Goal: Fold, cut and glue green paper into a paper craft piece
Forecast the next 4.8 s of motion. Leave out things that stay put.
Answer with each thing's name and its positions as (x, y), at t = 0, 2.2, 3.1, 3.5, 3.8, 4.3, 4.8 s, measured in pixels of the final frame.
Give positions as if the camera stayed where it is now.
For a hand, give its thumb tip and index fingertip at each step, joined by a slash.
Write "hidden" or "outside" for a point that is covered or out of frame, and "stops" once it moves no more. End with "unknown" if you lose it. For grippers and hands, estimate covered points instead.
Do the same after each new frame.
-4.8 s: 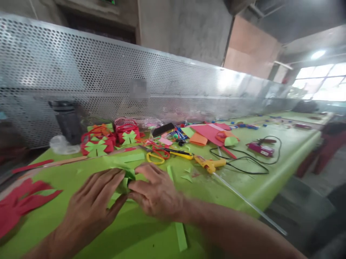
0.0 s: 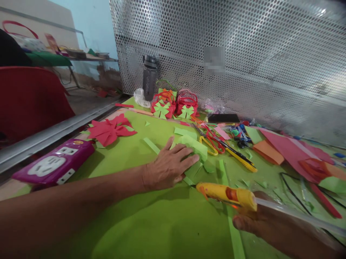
folded green paper piece: (192, 153) (192, 153) (189, 149) (185, 144) (180, 139) (176, 118) (175, 114)
yellow hot glue gun: (232, 196) (272, 176) (276, 191) (298, 206) stops
long green paper strip: (154, 147) (154, 147) (154, 147) (154, 147) (154, 147) (173, 168) (176, 160)
left hand: (184, 170)/(197, 158) (183, 171)/(198, 157) (179, 163)/(194, 153) (180, 158)/(192, 145) (179, 150)/(186, 133) (175, 136)/(181, 116) (176, 133)/(181, 109)
right hand: (233, 214)/(238, 218) (258, 181)/(263, 166) (264, 199)/(259, 183) (283, 198)/(273, 187) (223, 176)/(221, 182) (178, 177)/(179, 173) (195, 152)/(195, 155)

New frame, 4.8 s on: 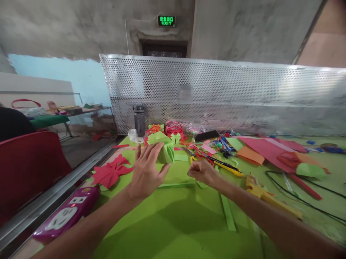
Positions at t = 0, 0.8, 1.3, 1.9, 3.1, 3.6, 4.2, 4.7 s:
folded green paper piece: (163, 147) (165, 147) (163, 146) (165, 152) (177, 172) (177, 172) (179, 173) (179, 175)
long green paper strip: (174, 185) (172, 184) (188, 179) (191, 140) (217, 148) (232, 147) (246, 151) (224, 150)
left hand: (167, 161)/(165, 143) (167, 161)/(167, 144) (165, 159)/(164, 143) (168, 165)/(168, 149) (179, 183)/(176, 164) (179, 181)/(178, 162) (181, 183)/(178, 164) (183, 186)/(178, 168)
right hand: (189, 173)/(190, 176) (182, 185)/(181, 185) (179, 173)/(183, 173) (192, 157)/(200, 157) (201, 154)/(203, 162) (202, 159)/(201, 172) (203, 164)/(205, 180) (200, 159)/(199, 170)

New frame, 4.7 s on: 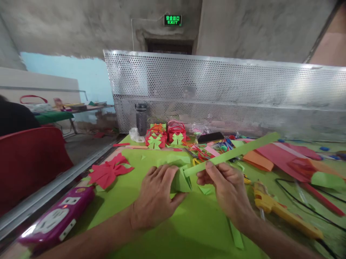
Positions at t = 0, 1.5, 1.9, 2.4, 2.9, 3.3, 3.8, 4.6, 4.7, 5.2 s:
long green paper strip: (232, 154) (258, 170) (265, 172) (263, 173) (261, 178) (260, 178) (260, 174) (259, 176) (259, 176) (247, 166)
right hand: (204, 163)/(202, 175) (193, 177)/(195, 189) (194, 177)/(192, 186) (192, 179)/(187, 184) (191, 180)/(191, 190) (191, 179)/(203, 200) (191, 179)/(203, 198) (192, 179)/(203, 199) (191, 180)/(202, 198) (186, 185)/(188, 191)

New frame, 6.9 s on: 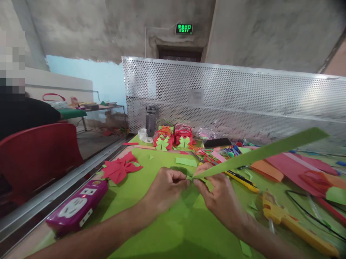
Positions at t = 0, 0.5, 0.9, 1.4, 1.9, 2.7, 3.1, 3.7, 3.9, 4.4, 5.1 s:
folded green paper piece: (185, 198) (185, 204) (184, 203) (187, 201) (191, 189) (192, 196) (193, 194) (193, 200) (198, 203) (201, 203) (202, 199)
long green paper strip: (259, 153) (227, 214) (200, 217) (195, 219) (185, 215) (180, 229) (180, 227) (184, 230) (194, 235) (196, 238) (203, 235)
left hand: (190, 181)/(186, 193) (192, 180)/(188, 192) (191, 177)/(185, 189) (192, 175)/(185, 188) (192, 177)/(187, 189) (195, 184)/(189, 200) (193, 183)/(188, 198) (197, 190)/(186, 200) (196, 197)/(184, 202) (197, 204)/(185, 207) (201, 207)/(190, 212)
right hand: (197, 180)/(192, 182) (198, 180)/(192, 181) (203, 186)/(189, 179) (202, 189)/(189, 175) (202, 181)/(196, 176) (200, 185)/(200, 189) (203, 184)/(198, 186) (200, 184)/(200, 191) (200, 182)/(201, 188) (199, 177)/(202, 183) (202, 172)/(204, 181)

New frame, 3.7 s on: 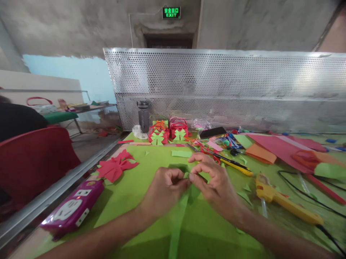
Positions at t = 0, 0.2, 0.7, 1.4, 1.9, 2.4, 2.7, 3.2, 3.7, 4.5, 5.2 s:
folded green paper piece: (186, 190) (191, 192) (195, 192) (195, 188) (186, 173) (174, 157) (176, 158) (175, 158) (177, 158) (180, 159) (173, 159)
long green paper strip: (178, 219) (188, 222) (191, 225) (197, 221) (194, 218) (188, 189) (191, 190) (186, 185) (188, 185) (187, 181) (186, 175)
left hand: (190, 180)/(179, 191) (190, 187)/(178, 193) (192, 193)/(179, 198) (195, 195)/(184, 202) (185, 166)/(178, 181) (169, 150)/(168, 157) (170, 149)/(167, 154) (169, 150)/(167, 154) (172, 152)/(168, 157) (172, 151)/(174, 158) (187, 173)/(176, 186)
right hand: (193, 174)/(193, 180) (192, 172)/(193, 178) (192, 167)/(195, 173) (194, 162)/(197, 171) (193, 163)/(195, 157) (183, 185)/(195, 198) (185, 184)/(192, 198) (184, 184)/(188, 192) (184, 180)/(189, 187) (186, 178)/(190, 186) (188, 176)/(192, 182)

